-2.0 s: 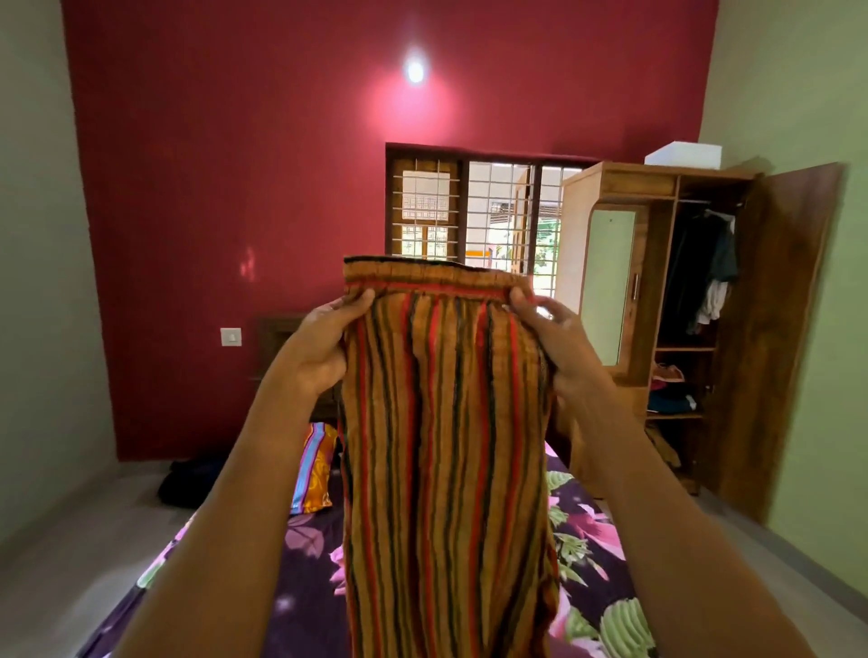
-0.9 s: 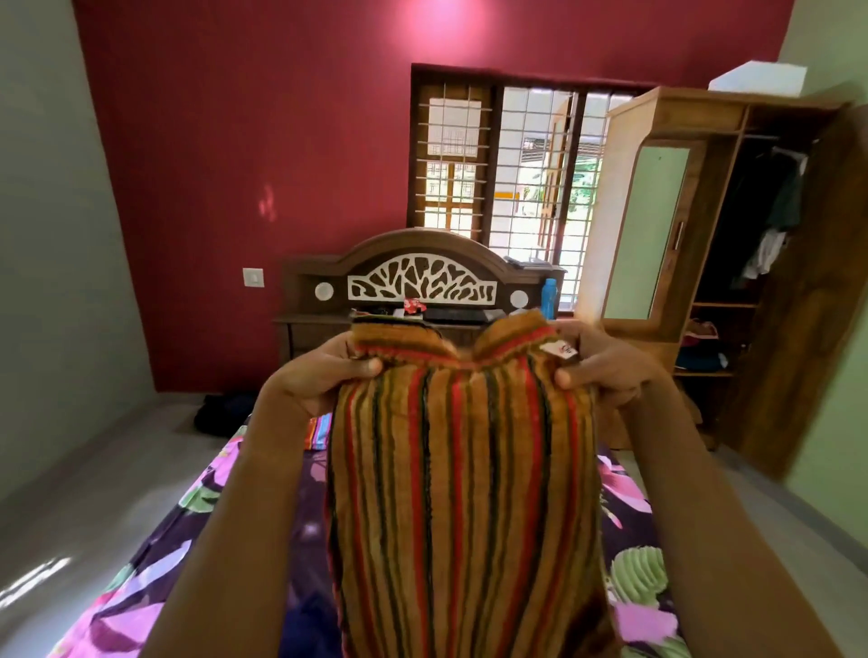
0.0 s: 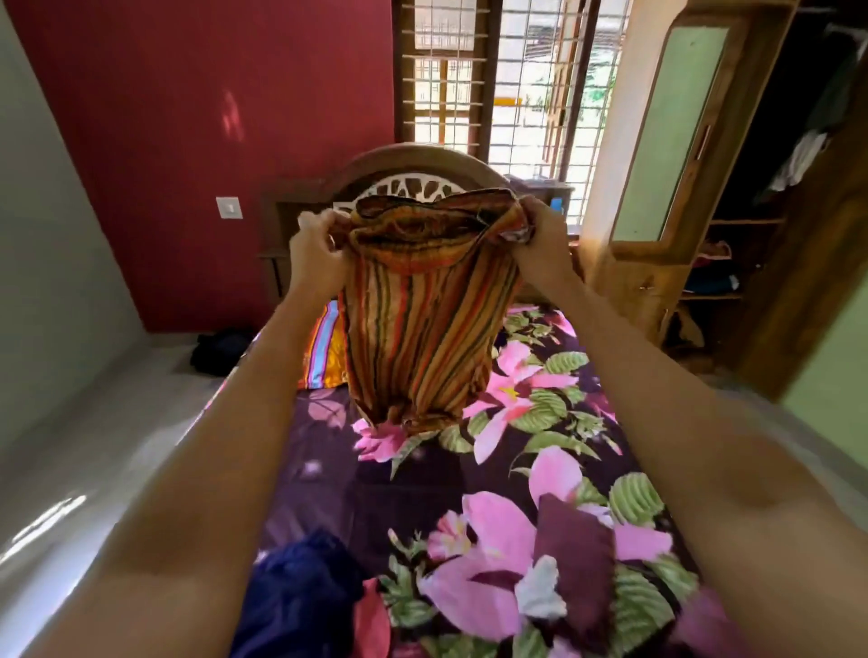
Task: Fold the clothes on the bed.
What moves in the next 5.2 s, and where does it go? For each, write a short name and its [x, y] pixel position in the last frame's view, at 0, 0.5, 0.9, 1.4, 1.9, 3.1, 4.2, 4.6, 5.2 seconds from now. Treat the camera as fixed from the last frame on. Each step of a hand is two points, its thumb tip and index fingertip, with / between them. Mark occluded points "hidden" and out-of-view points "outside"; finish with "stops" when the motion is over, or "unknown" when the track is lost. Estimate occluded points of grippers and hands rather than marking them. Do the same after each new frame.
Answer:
mustard striped pants: [423, 319] [433, 491] [430, 552] [430, 276] [453, 386] outside [443, 586] [439, 577] [441, 629]
left hand: [349, 253]/[352, 241] [367, 431]/[371, 419] [375, 590]/[374, 589] [386, 179]/[395, 177] [383, 377]/[386, 366] outside outside outside outside
right hand: [488, 240]/[497, 232] [486, 428]/[482, 416] [505, 598]/[493, 582] [512, 180]/[509, 181] [516, 376]/[511, 371] outside outside outside outside

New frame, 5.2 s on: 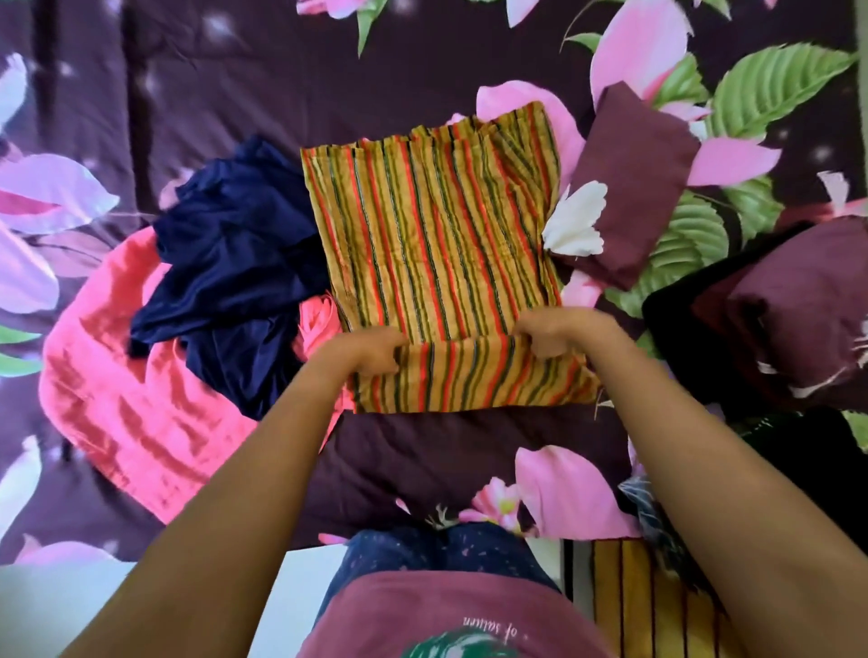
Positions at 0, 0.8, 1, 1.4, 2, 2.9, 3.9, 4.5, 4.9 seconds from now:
mustard striped pants: [441, 265] [443, 250] [439, 248] [446, 283] [468, 371] [464, 349] [398, 367] stops
left hand: [389, 358]/[396, 348] [436, 399]/[438, 331] [416, 375]/[438, 329] [418, 419]/[446, 387] [399, 371]/[402, 366] [485, 374]/[478, 321] [373, 372]/[353, 358] [404, 367]/[366, 334] [404, 366]/[359, 329]
right hand: [540, 341]/[521, 336] [507, 376]/[482, 323] [512, 358]/[482, 319] [528, 393]/[501, 381] [515, 357]/[501, 333] [535, 343]/[571, 338] [392, 382]/[385, 370] [419, 351]/[458, 303] [408, 362]/[436, 310]

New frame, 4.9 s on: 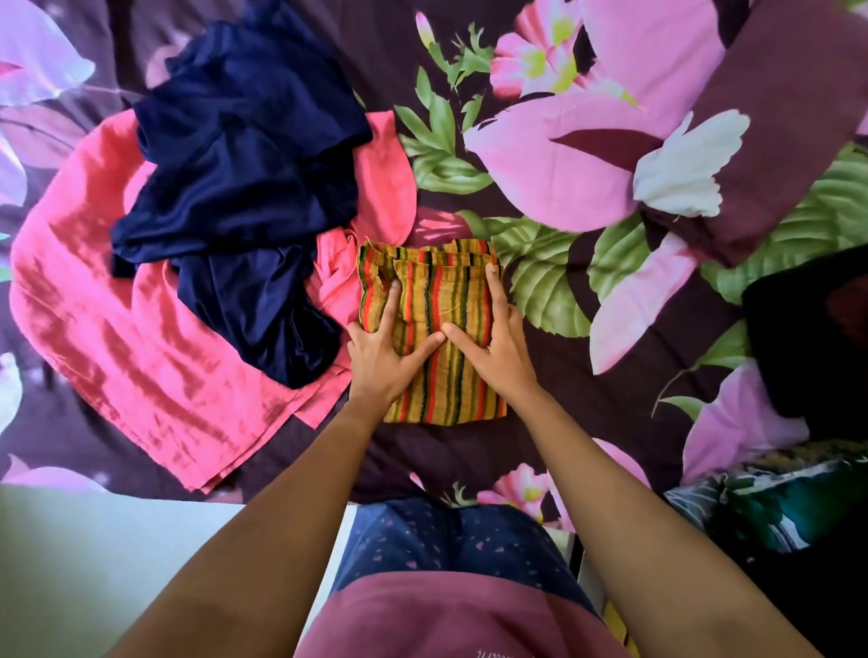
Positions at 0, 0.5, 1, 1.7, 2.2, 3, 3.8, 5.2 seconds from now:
mustard striped pants: [434, 330] [458, 344] [459, 353] [742, 187] [808, 109] [778, 117] stops
navy blue pants: [247, 183] [247, 183] [247, 183] [247, 183] [247, 183] [247, 183] [271, 186] [356, 203]
left hand: [442, 334]/[389, 278] [472, 346]/[425, 289] [463, 351]/[426, 292] [758, 185]/[750, 72] [773, 162]/[751, 85] [750, 244]/[725, 194] [155, 454]/[150, 407] [169, 260]/[158, 216]
right hand: [446, 327]/[489, 265] [483, 348]/[525, 290] [470, 353]/[507, 289] [803, 179]/outside [785, 149]/outside [800, 261]/[801, 222] [200, 420]/[226, 353] [237, 224]/[180, 161]

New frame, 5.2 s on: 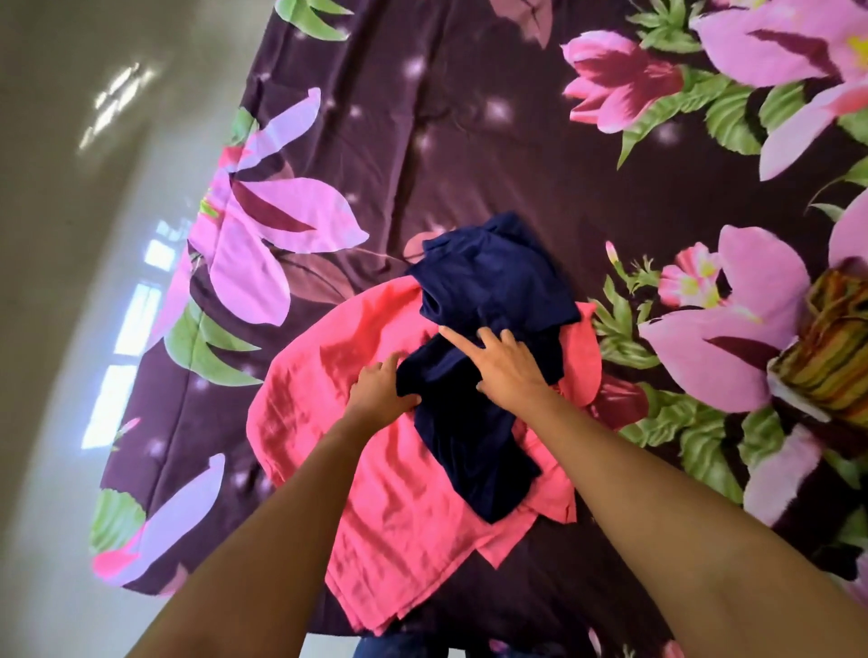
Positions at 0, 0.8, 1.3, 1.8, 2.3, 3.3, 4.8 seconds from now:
navy blue pants: [477, 346] [466, 335] [463, 245] [490, 190] [549, 197] [750, 61] outside
left hand: [414, 398]/[401, 357] [545, 251]/[533, 263] unknown
right hand: [480, 377]/[451, 325] [549, 354]/[534, 300] unknown

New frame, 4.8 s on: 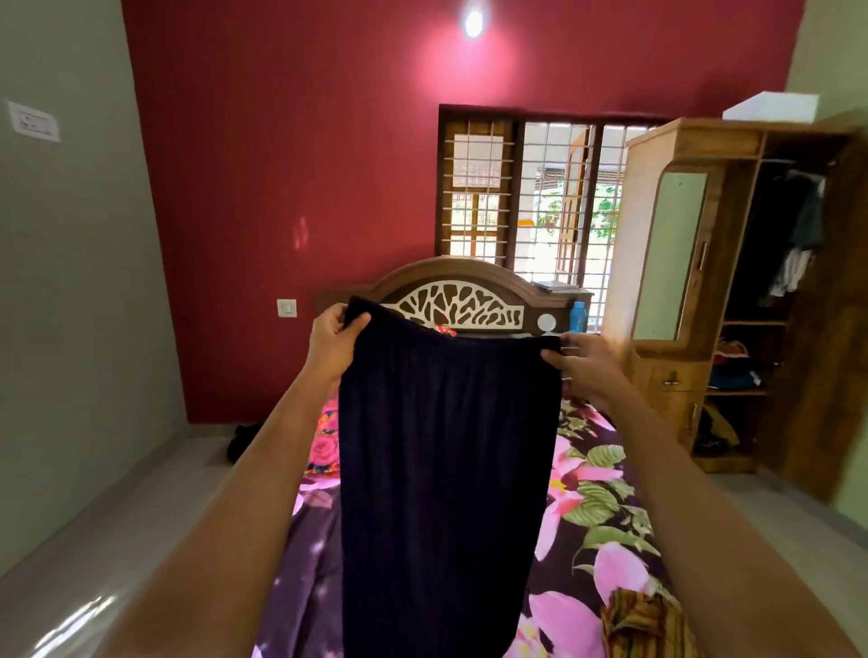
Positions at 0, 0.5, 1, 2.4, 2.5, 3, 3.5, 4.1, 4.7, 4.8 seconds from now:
navy blue pants: [445, 488] [468, 412] [497, 316] [500, 420] [494, 435] [499, 348] [503, 446] [498, 623] outside outside

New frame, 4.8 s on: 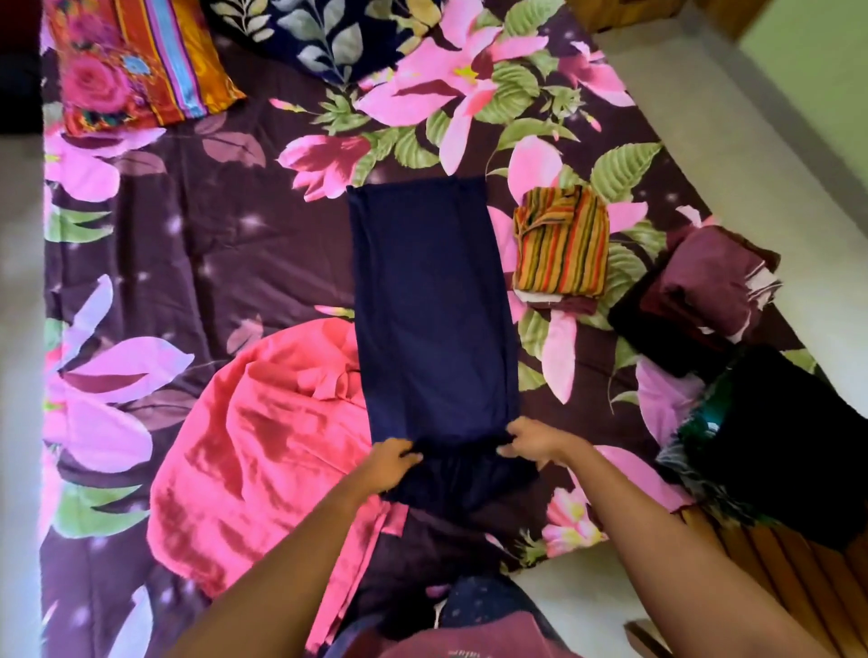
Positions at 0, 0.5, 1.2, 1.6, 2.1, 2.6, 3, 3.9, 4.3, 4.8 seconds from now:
navy blue pants: [437, 342] [433, 312] [438, 327] [463, 381] [459, 351] [456, 356] [472, 390] [469, 377] [485, 402] [496, 408]
left hand: [416, 457]/[408, 461] [424, 466]/[425, 428] [404, 467]/[423, 437] [446, 560]/[450, 562] [433, 420]/[432, 394] [446, 478]/[453, 434] [476, 526]/[479, 520] [460, 482]/[456, 433] [472, 504]/[480, 486] [435, 398]/[433, 384]
right hand: [500, 450]/[507, 453] [486, 458]/[479, 435] [512, 449]/[484, 436] [571, 501]/[553, 517] [527, 393]/[516, 377] [540, 456]/[503, 419] [570, 475]/[541, 479] [547, 445]/[518, 406] [569, 447]/[546, 455] [543, 369]/[520, 354]

